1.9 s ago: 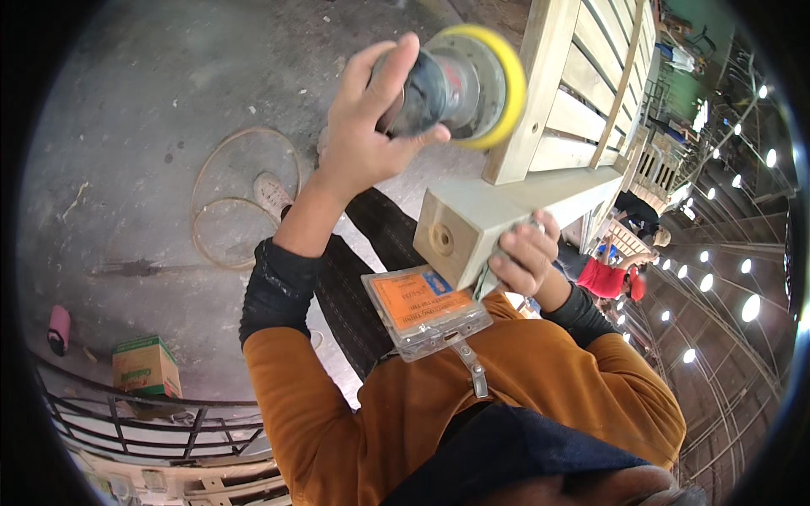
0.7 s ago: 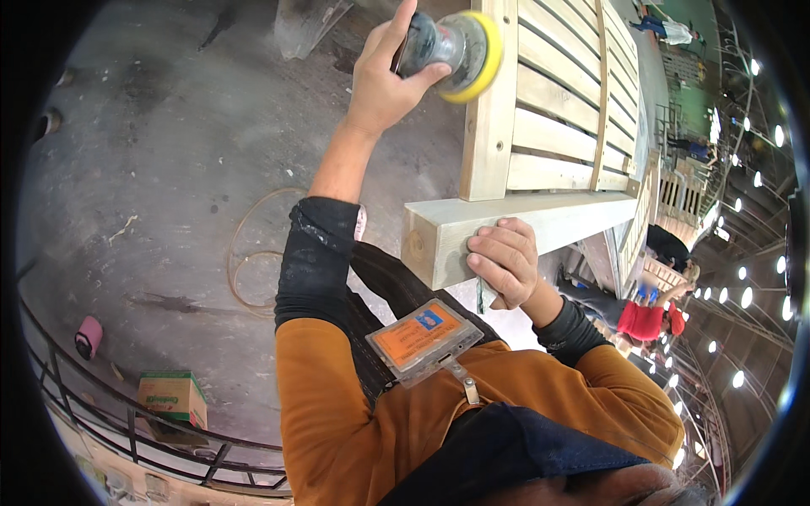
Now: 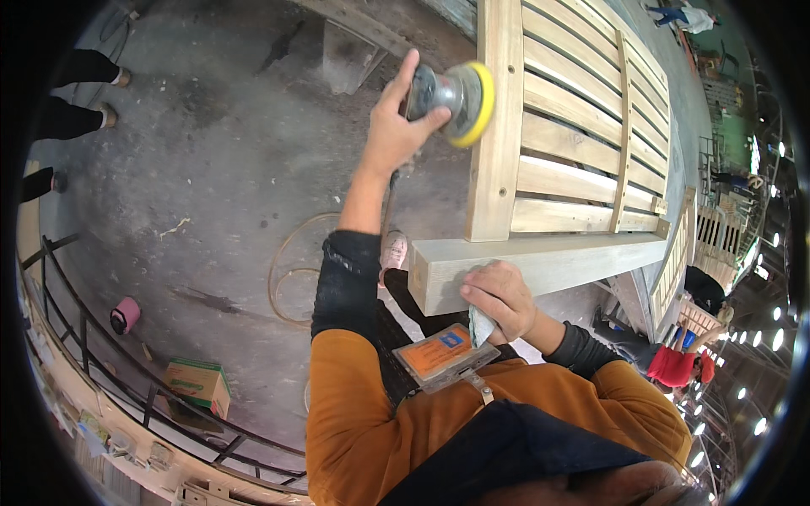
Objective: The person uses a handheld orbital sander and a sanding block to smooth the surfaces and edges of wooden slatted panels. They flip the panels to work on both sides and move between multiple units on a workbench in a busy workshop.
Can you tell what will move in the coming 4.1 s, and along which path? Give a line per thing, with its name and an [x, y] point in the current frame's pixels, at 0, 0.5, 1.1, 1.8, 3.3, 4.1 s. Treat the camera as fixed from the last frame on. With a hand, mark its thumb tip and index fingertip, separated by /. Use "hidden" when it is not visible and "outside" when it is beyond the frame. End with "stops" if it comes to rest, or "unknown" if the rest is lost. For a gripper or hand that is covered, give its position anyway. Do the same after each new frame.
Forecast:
orbital sander with yellow pad: [452, 100] [453, 124] [450, 131] [516, 142] [503, 257] [383, 157]
slatted wooden panel with grey post: [595, 139] [589, 138] [597, 155] [623, 185] [617, 191] [600, 172]
small grey-white sanding pad: [480, 325] [518, 326] hidden hidden hidden hidden
left hand: [449, 121]/[412, 59] [451, 143]/[413, 78] [457, 153]/[424, 88] [519, 175]/[483, 96] [503, 279]/[472, 206] [388, 180]/[314, 124]
right hand: [477, 316]/[466, 289] [499, 327]/[506, 299] [474, 300]/[450, 289] [531, 365]/[511, 359] [525, 373]/[506, 368] [513, 353]/[494, 348]

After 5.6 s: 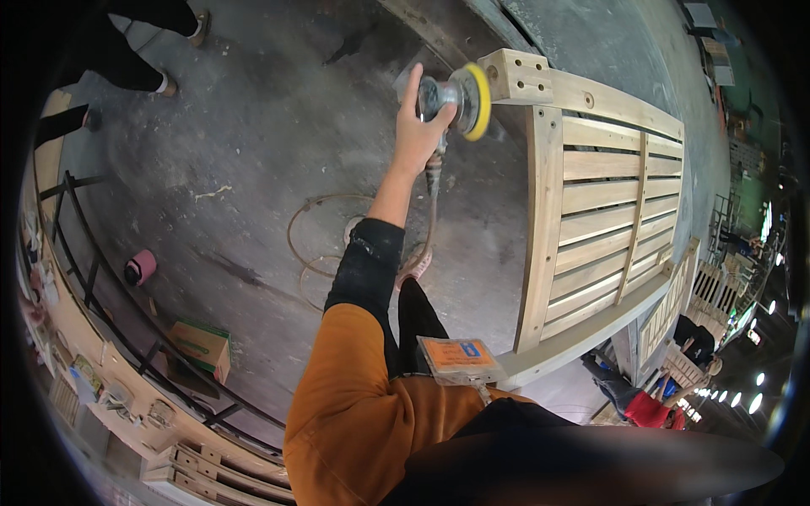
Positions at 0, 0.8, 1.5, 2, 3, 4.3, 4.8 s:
orbital sander with yellow pad: [453, 100] [335, 278] [325, 252] [366, 242] [412, 118] [542, 239] [474, 265]
slatted wooden panel with grey post: [614, 213] [613, 177] [646, 115] stops
small grey-white sanding pad: hidden hidden [648, 303] [518, 254] hidden [681, 262] hidden
left hand: [454, 105]/[415, 63] [339, 288]/[288, 259] [344, 263]/[251, 264] [382, 246]/[303, 246] [427, 135]/[342, 69] [552, 251]/[544, 205] [485, 280]/[434, 259]
right hand: [517, 336]/[502, 329] [485, 291]/[469, 279] [639, 302]/[658, 292] [528, 235]/[516, 224] unknown

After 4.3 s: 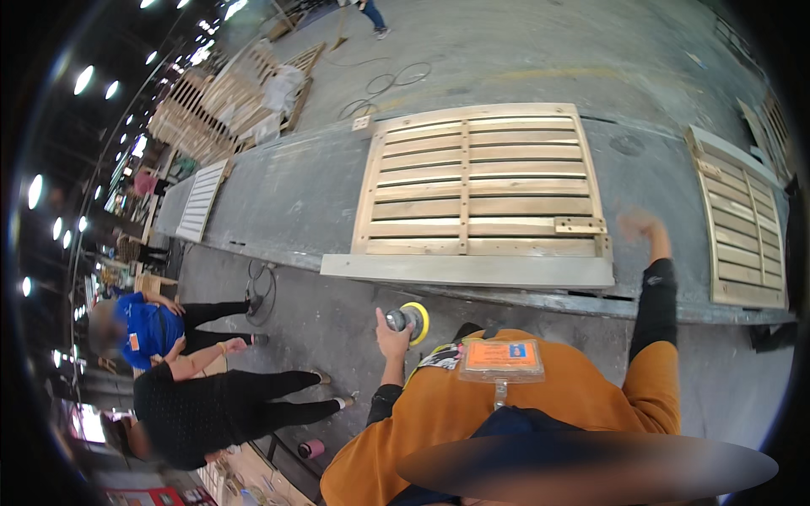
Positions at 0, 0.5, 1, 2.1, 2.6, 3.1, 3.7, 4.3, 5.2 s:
orbital sander with yellow pad: [406, 321] [402, 349] [394, 354] [471, 323] [665, 248] [678, 220] stops
small grey-white sanding pad: [629, 228] outside [324, 11] [682, 269] [677, 329] [575, 228] [463, 251] [463, 245] [566, 220]
left hand: [410, 324]/[376, 307] [409, 356]/[377, 351] [404, 361]/[374, 360] [471, 338]/[445, 309] [667, 264]/[662, 225] [574, 219]/[570, 210] [459, 259]/[458, 244] [461, 252]/[454, 239] [560, 219]/[562, 206]
right hand: [618, 212]/[615, 205] outside [300, 11]/[298, 7] [684, 250]/[678, 246] [687, 311]/[679, 307] [609, 220]/[599, 185] outside [514, 132]/[502, 115] [637, 306]/[644, 296]

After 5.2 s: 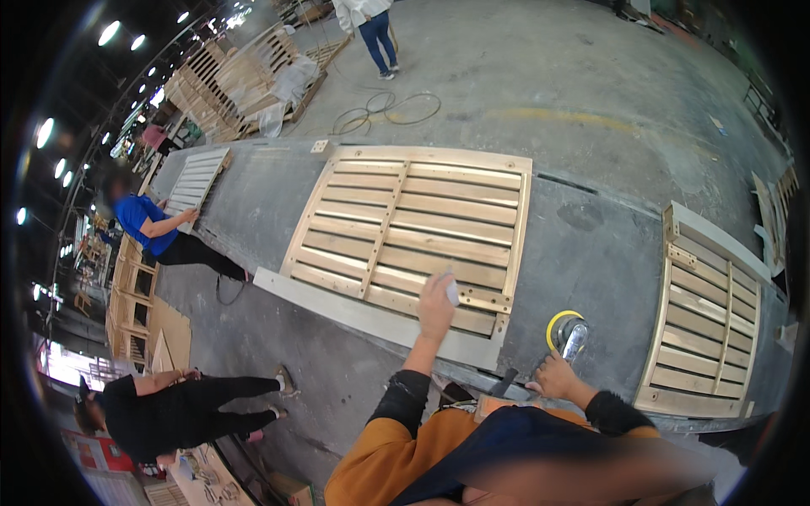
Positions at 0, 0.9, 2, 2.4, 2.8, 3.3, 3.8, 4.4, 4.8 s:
slatted wooden panel with grey post: [395, 238] [395, 238] [401, 281] [408, 281] [417, 271] [442, 271] [421, 270] stops
small grey-white sanding pad: [452, 292] [391, 380] hidden hidden hidden hidden hidden [303, 373] [303, 359]
left hand: [447, 289]/[451, 277] [381, 382]/[375, 375] [405, 386]/[417, 385] [429, 397]/[439, 389] [417, 403]/[424, 397] [378, 425]/[387, 421] [324, 370]/[337, 375] [301, 388]/[305, 379] [314, 379]/[309, 372]
right hand: [530, 386]/[546, 377] [490, 345]/[491, 318] [489, 325]/[487, 309] [537, 196]/[541, 178] [538, 206]/[544, 186] [596, 288]/[609, 266] [555, 329]/[572, 312] [542, 349]/[560, 339] [524, 364]/[532, 346]

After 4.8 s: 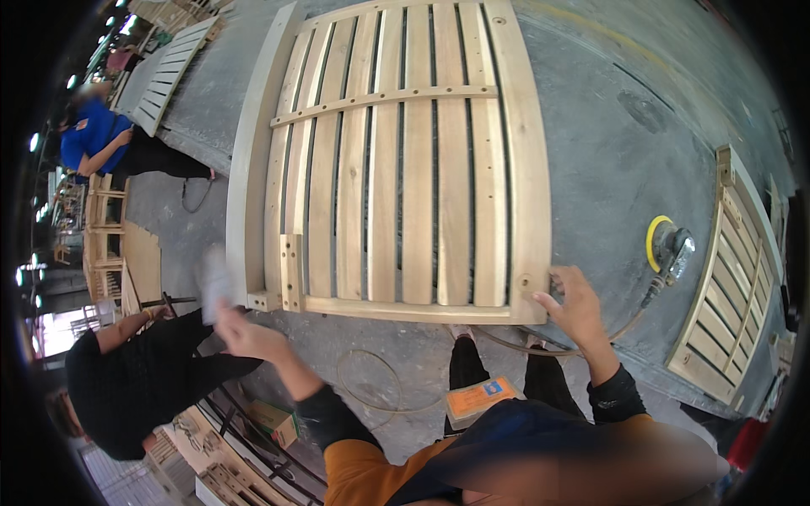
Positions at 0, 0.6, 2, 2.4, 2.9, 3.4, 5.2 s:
orbital sander with yellow pad: [668, 248] [668, 248] [363, 354] [421, 366] [435, 384] [437, 392] [359, 346]
slatted wooden panel with grey post: [392, 145] [433, 99] stops
small grey-white sanding pad: [218, 282] [696, 354] [467, 233] [467, 227] [450, 233] [444, 226] hidden
left hand: [233, 311]/[228, 301] [695, 339]/[702, 323] [371, 360]/[343, 370] [430, 369]/[394, 374] [444, 387]/[410, 399] [438, 398]/[425, 404] [374, 355]/[337, 357]
right hand: [539, 299]/[554, 273] [712, 342]/[693, 319] [467, 237]/[447, 227] [464, 231]/[447, 221] [447, 236]/[432, 229] [444, 232]/[428, 223] unknown

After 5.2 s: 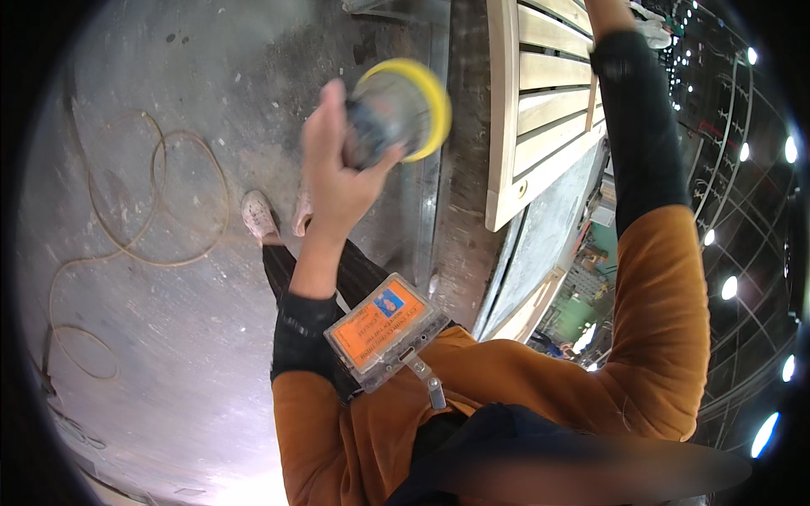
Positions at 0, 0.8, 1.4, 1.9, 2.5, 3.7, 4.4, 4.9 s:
orbital sander with yellow pad: [392, 116] [458, 159] [462, 162] [460, 166] [430, 176] [520, 245] [535, 239] [535, 239]
slatted wooden panel with grey post: [557, 82] [557, 82] [557, 82] [557, 82] [557, 82] [557, 82] [557, 82] [506, 15]
small grey-white sanding pad: hidden [574, 69] [573, 66] [574, 64] [573, 60] [533, 315] [455, 254] [447, 223]
left hand: [399, 151]/[330, 88] [469, 189]/[422, 143] [469, 188]/[425, 142] [467, 187]/[409, 138] [447, 201]/[382, 163] [497, 263]/[537, 223] [517, 26]/outside unknown

